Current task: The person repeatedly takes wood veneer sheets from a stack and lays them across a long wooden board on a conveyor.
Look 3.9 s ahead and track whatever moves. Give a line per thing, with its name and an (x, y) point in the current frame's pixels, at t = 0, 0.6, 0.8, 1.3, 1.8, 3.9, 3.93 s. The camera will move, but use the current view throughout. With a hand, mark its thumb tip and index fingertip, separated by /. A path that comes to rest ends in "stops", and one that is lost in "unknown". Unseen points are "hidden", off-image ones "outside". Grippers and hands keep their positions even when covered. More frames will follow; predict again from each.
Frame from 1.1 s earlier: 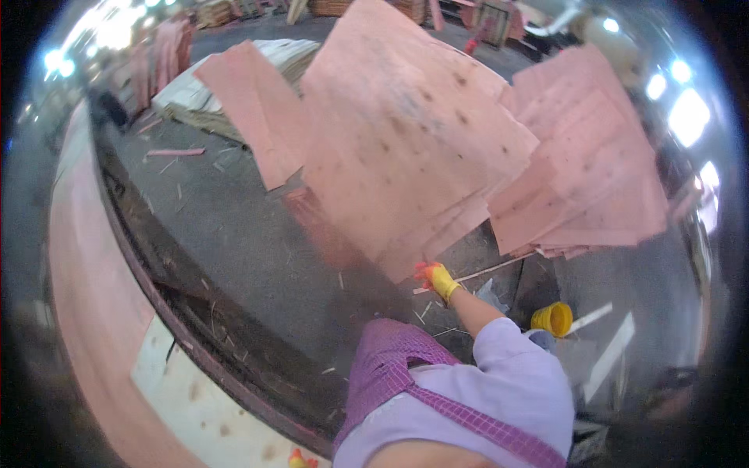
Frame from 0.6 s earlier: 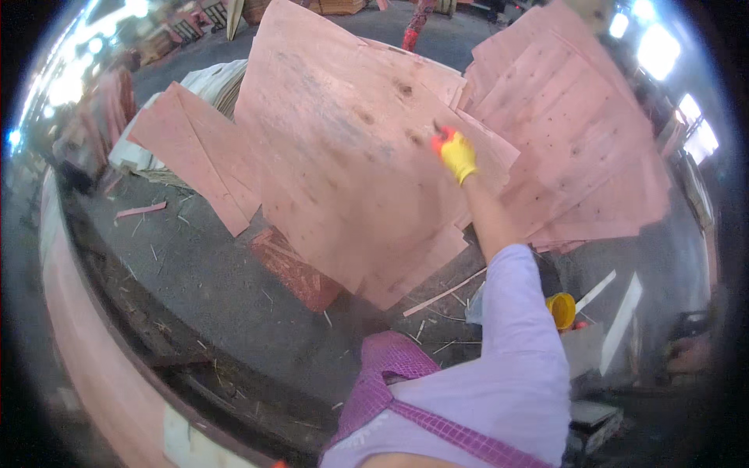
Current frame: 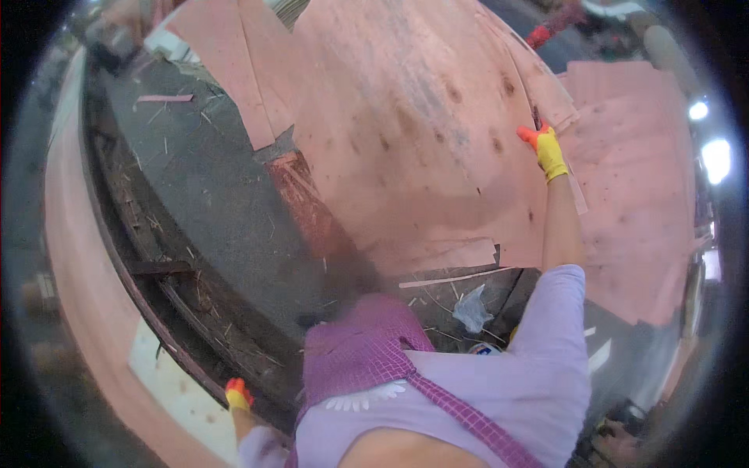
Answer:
pink wood veneer sheet with dark knots: (415, 129) (360, 125) (334, 122) (289, 166) (251, 218) (277, 405) (277, 408)
small utility knife: (537, 119) (394, 224) (357, 250) (342, 295) (393, 321) hidden hidden
left hand: (239, 380)/(234, 377) (241, 160)/(252, 154) (236, 110)/(257, 113) (209, 190)/(217, 184) (158, 220)/(163, 208) (369, 467)/(364, 461) outside
right hand: (522, 128)/(533, 122) (357, 199)/(357, 185) (322, 235)/(316, 214) (333, 302)/(317, 280) (390, 330)/(357, 303) (250, 376)/(253, 377) (247, 376)/(250, 376)

